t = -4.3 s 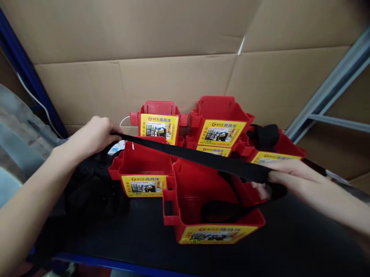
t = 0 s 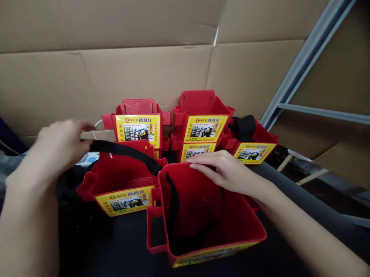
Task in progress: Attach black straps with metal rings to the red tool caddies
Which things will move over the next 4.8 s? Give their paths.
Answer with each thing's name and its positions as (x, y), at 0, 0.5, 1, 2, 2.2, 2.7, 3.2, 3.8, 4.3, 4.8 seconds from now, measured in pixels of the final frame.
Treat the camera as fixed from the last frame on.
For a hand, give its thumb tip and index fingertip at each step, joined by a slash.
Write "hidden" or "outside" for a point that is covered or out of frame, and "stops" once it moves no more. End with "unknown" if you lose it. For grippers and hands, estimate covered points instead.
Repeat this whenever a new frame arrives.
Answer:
red tool caddy with yellow label: (208, 215) (208, 216) (196, 214) stops
black strap with metal rings: (153, 165) (156, 165) (198, 199) (191, 194) (190, 193) (196, 191) (220, 124) (193, 126) (145, 155) (173, 160)
left hand: (101, 139)/(103, 131) (110, 132)/(112, 132) (158, 156)/(160, 149) (83, 159)/(73, 186) (92, 162)/(77, 179) (175, 161)/(177, 166) (170, 160)/(168, 166) (198, 117)/(199, 128) (147, 114)/(143, 119) (162, 109)/(157, 129)
right hand: (194, 165)/(185, 163) (193, 166)/(183, 165) (220, 170)/(204, 165) (231, 166)/(213, 157) (218, 157)/(199, 147) (183, 140)/(179, 118) (266, 83)/(264, 69) (205, 138)/(192, 116) (192, 181)/(192, 172) (182, 143)/(183, 147)

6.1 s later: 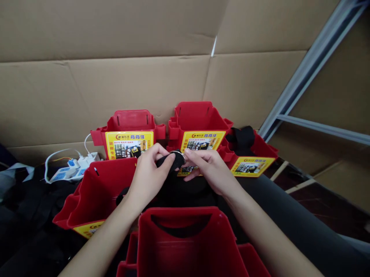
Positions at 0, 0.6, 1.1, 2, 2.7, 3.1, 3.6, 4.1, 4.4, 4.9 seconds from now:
black strap with metal rings: (173, 162) (177, 159) (177, 168) (181, 166) (187, 160) (191, 156) (180, 165) (186, 161) (174, 162) (180, 161)
left hand: (175, 154)/(170, 157) (178, 164)/(174, 163) (175, 169)/(176, 173) (181, 169)/(176, 175) (181, 172)/(175, 167) (178, 169)/(177, 166) (178, 165)/(177, 161) (176, 165)/(175, 165) (171, 163)/(173, 160) (176, 161)/(177, 151)
right hand: (184, 151)/(178, 158) (180, 155)/(185, 157) (179, 163)/(177, 159) (190, 156)/(187, 157) (187, 152)/(189, 141) (192, 147)/(204, 129) (189, 164)/(178, 163) (203, 149)/(201, 145) (181, 168)/(177, 162) (188, 160)/(182, 159)

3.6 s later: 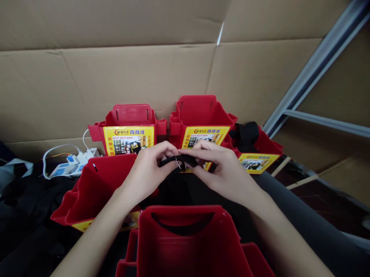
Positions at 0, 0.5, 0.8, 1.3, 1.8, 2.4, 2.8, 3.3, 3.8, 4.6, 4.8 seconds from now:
black strap with metal rings: (182, 162) (188, 158) (176, 158) (182, 157) (186, 153) (171, 152) (169, 153) (172, 167) (168, 171) (173, 165) (181, 148)
left hand: (179, 162)/(178, 157) (177, 162)/(176, 161) (173, 159)/(174, 156) (177, 158)/(179, 147) (178, 155)/(176, 141) (172, 154)/(175, 155) (168, 146)/(168, 153) (162, 155)/(181, 148) (167, 155)/(163, 151) (176, 153)/(176, 147) (183, 136)/(182, 127)
right hand: (191, 161)/(179, 160) (206, 144)/(205, 140) (183, 165)/(179, 158) (190, 156)/(184, 156) (188, 161)/(191, 168) (179, 160)/(186, 147) (181, 163)/(184, 149) (189, 179)/(180, 174) (183, 184)/(173, 184) (169, 168)/(168, 167) (172, 159)/(170, 161)

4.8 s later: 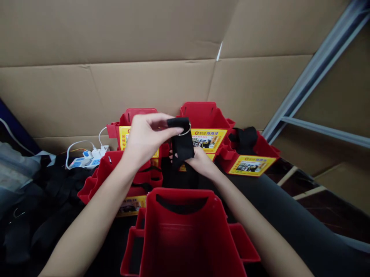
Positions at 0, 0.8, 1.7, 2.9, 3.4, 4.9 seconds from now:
red tool caddy with yellow label: (188, 235) (188, 235) (188, 235) (197, 232) (180, 233) (182, 235)
black strap with metal rings: (182, 145) (176, 231) (170, 204) (186, 218) (171, 211) (183, 211)
left hand: (184, 133)/(183, 127) outside (163, 187)/(165, 193) (170, 246)/(173, 257) (145, 186)/(156, 185) (158, 220)/(174, 208)
right hand: (175, 154)/(173, 157) (198, 237)/(181, 233) (177, 207)/(169, 188) outside/(179, 265) (201, 225)/(198, 204) outside/(180, 260)

